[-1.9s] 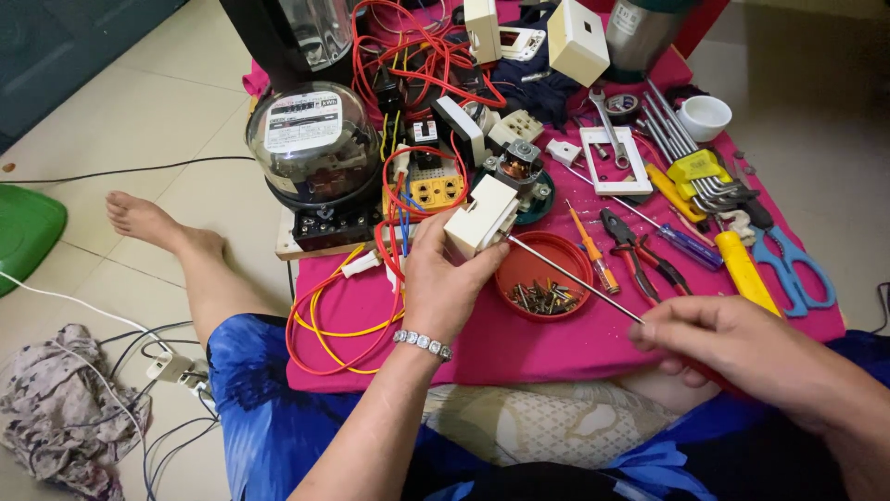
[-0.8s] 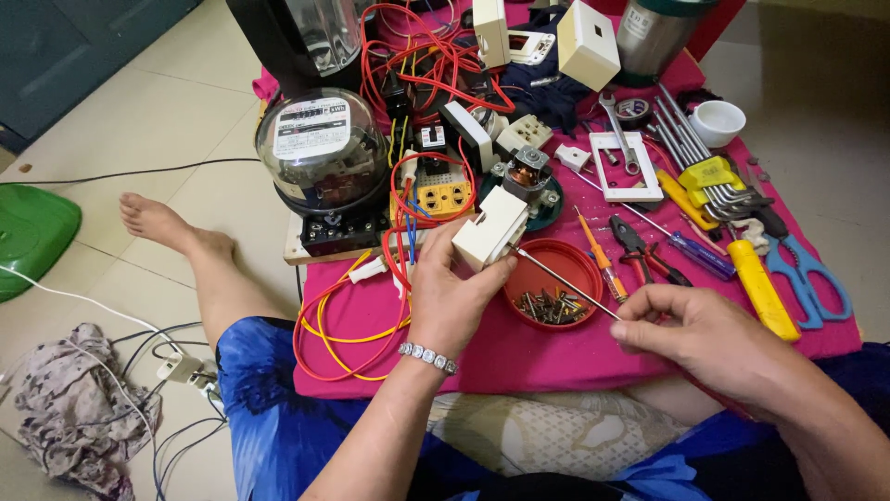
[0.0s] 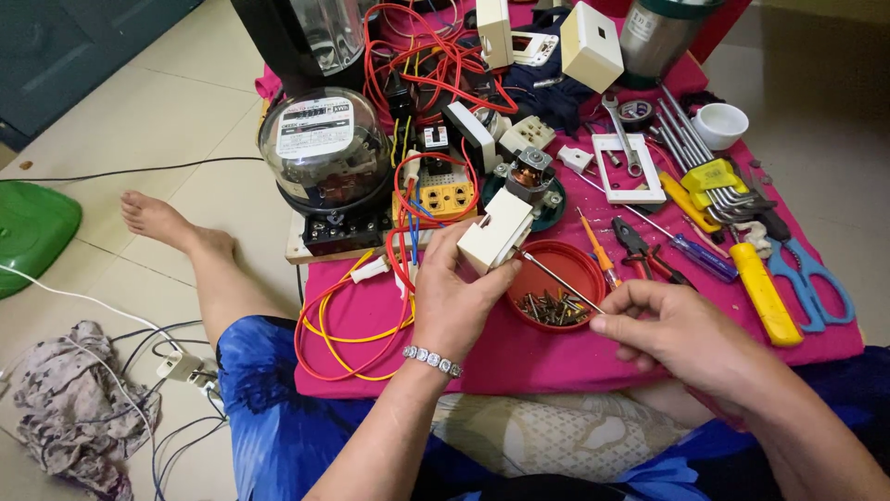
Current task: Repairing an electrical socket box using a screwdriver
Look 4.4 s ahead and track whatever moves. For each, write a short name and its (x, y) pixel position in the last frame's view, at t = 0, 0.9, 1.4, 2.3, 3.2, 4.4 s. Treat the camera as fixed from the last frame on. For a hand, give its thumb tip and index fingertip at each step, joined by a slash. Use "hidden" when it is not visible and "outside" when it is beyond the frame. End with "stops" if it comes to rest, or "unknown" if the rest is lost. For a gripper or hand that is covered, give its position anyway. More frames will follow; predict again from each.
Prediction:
long red-handled screwdriver: (629, 333) (619, 324) (616, 328) (623, 319) (622, 324) (591, 305)
left hand: (516, 266)/(485, 223) (515, 268)/(484, 225) (515, 268)/(483, 224) (515, 270)/(488, 239) stops
right hand: (591, 324)/(601, 327) (581, 302)/(576, 313) (565, 303)/(568, 301) (566, 286)/(558, 279) (541, 241)/(536, 271) (522, 256)/(520, 264)

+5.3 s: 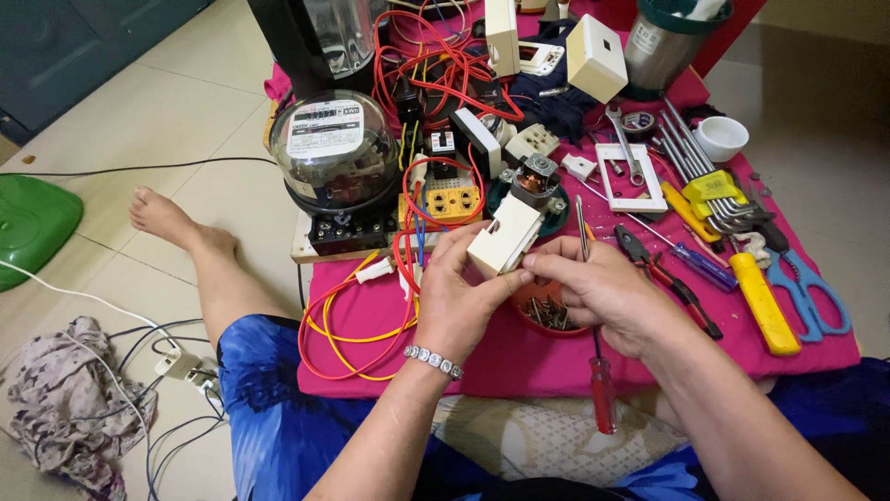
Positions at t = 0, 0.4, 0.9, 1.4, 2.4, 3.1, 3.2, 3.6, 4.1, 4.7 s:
cream electrical socket box: (505, 237) (505, 237) (504, 237) (504, 237) (497, 234) (485, 236) (480, 235) (483, 232) (480, 222) (442, 206)
long red-handled screwdriver: (594, 315) (594, 315) (590, 315) (588, 315) (615, 309) (639, 318) (636, 319) (639, 311) (630, 291) (608, 298)
left hand: (531, 275)/(499, 246) (531, 276)/(501, 243) (530, 275)/(500, 245) (529, 276)/(499, 246) (523, 273)/(489, 241) (517, 274)/(466, 221) (510, 278)/(462, 225) (507, 278)/(469, 250) (517, 261)/(472, 229) (476, 218)/(432, 204)
right hand: (526, 263)/(528, 268) (529, 263)/(527, 270) (526, 263)/(527, 270) (525, 261)/(526, 266) (549, 264)/(555, 259) (581, 276)/(589, 251) (591, 277)/(586, 260) (593, 275)/(582, 255) (607, 268)/(592, 241) (592, 284)/(569, 255)

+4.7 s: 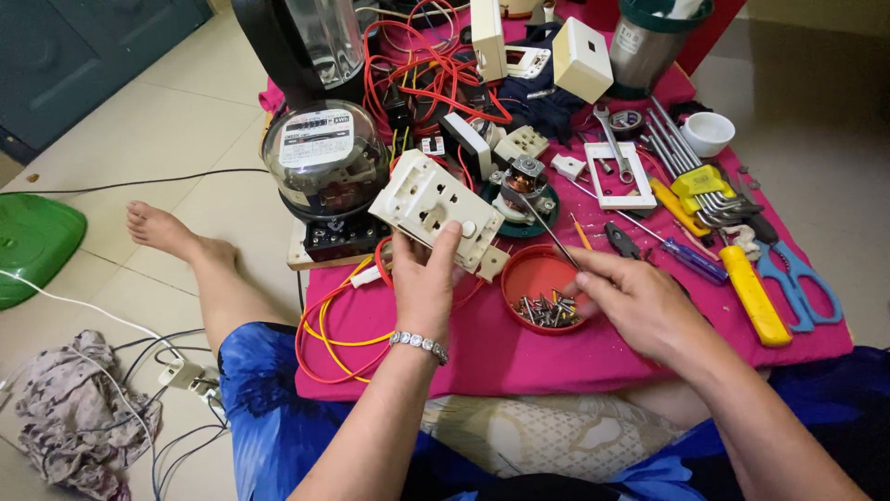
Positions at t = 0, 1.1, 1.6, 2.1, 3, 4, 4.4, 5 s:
cream electrical socket box: (434, 207) (438, 209) (443, 211) stops
long red-handled screwdriver: (601, 294) (593, 325) (596, 331) (583, 341) (597, 326) (596, 326) (600, 324) (598, 333)
left hand: (467, 218)/(425, 206) (468, 220)/(431, 210) (477, 231)/(437, 213) (476, 243)/(444, 214) (482, 248)/(449, 218) (475, 247)/(450, 220) (479, 247)/(445, 226) (477, 245)/(450, 218)
right hand: (584, 280)/(561, 252) (577, 321)/(550, 296) (578, 325)/(551, 300) (565, 346)/(573, 343) (606, 339)/(578, 312) (594, 334)/(567, 316) (599, 328)/(581, 309) (601, 338)/(580, 319)

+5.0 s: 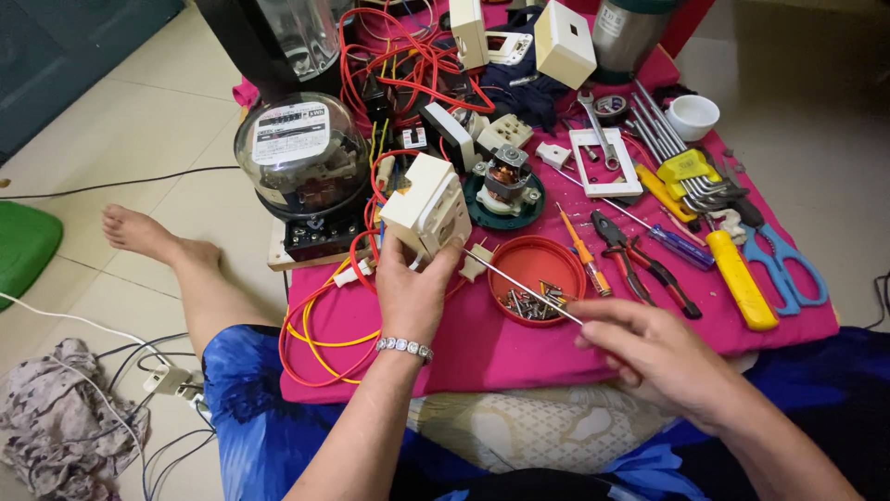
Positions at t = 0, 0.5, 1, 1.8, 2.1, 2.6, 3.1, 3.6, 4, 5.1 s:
long red-handled screwdriver: (584, 324) (582, 320) (586, 315) (588, 306) (588, 304) (591, 304) (591, 306) (593, 301) (596, 297) (590, 317)
right hand: (587, 330)/(566, 311) (579, 337)/(564, 302) (582, 333)/(568, 294) (590, 325)/(580, 297) (592, 320)/(582, 293) (597, 308)/(578, 299) (597, 317)/(577, 302) (598, 317)/(582, 286) (601, 316)/(587, 283) (592, 329)/(578, 315)

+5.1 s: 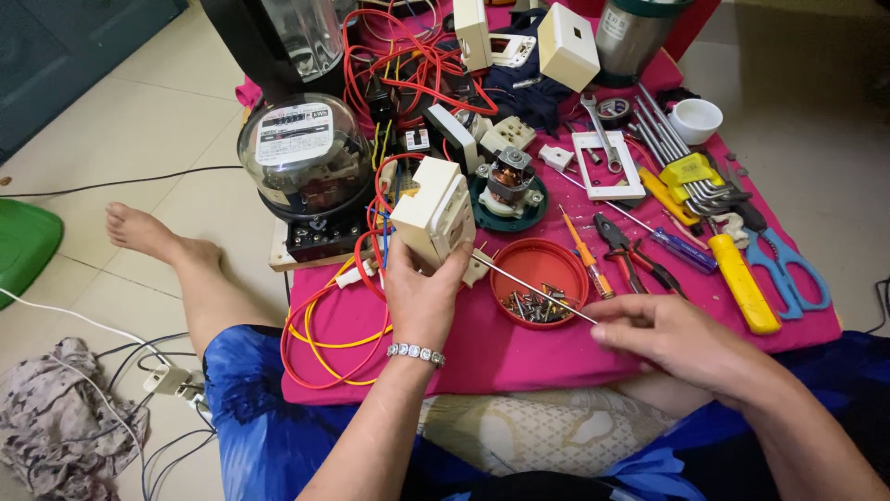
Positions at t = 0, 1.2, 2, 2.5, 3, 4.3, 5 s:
cream electrical socket box: (434, 212) (461, 225) (462, 223) (461, 223) (463, 224) (482, 225) (482, 224)
long red-handled screwdriver: (592, 321) (588, 337) (591, 331) (594, 326) (596, 326) (609, 331) (613, 327)
left hand: (466, 246)/(433, 223) (491, 268)/(451, 251) (490, 266)/(450, 252) (492, 265)/(450, 248) (496, 268)/(453, 252) (507, 271)/(466, 254) (511, 271)/(467, 256)
right hand: (595, 333)/(580, 320) (573, 323)/(568, 344) (566, 311)/(555, 322) (561, 317)/(557, 313) (556, 309)/(550, 306) (561, 300)/(551, 310) (552, 298)/(549, 298)

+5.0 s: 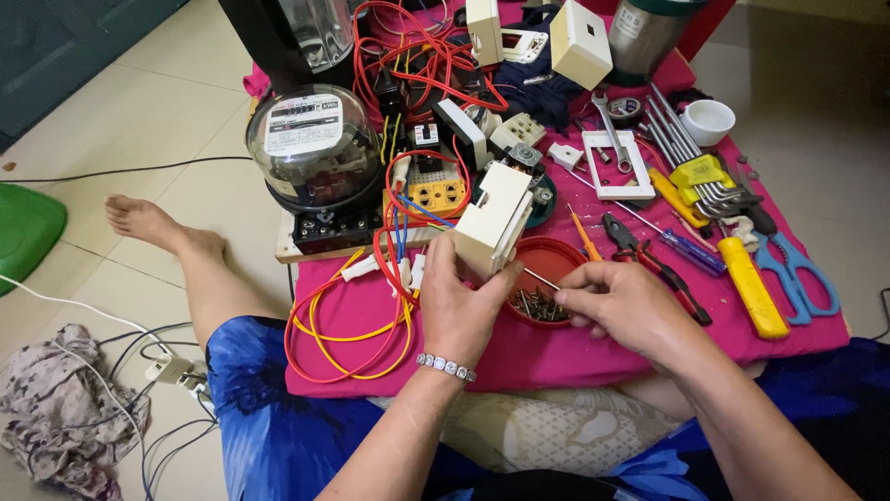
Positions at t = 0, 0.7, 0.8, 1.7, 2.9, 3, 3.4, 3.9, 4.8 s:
right hand: (560, 296)/(556, 296) (555, 292)/(547, 299) (553, 293)/(550, 290) (545, 294)/(543, 287) (550, 289)/(545, 290) (547, 294)/(544, 287) (550, 293)/(548, 287) (546, 290)/(544, 287) (544, 287)/(543, 282)

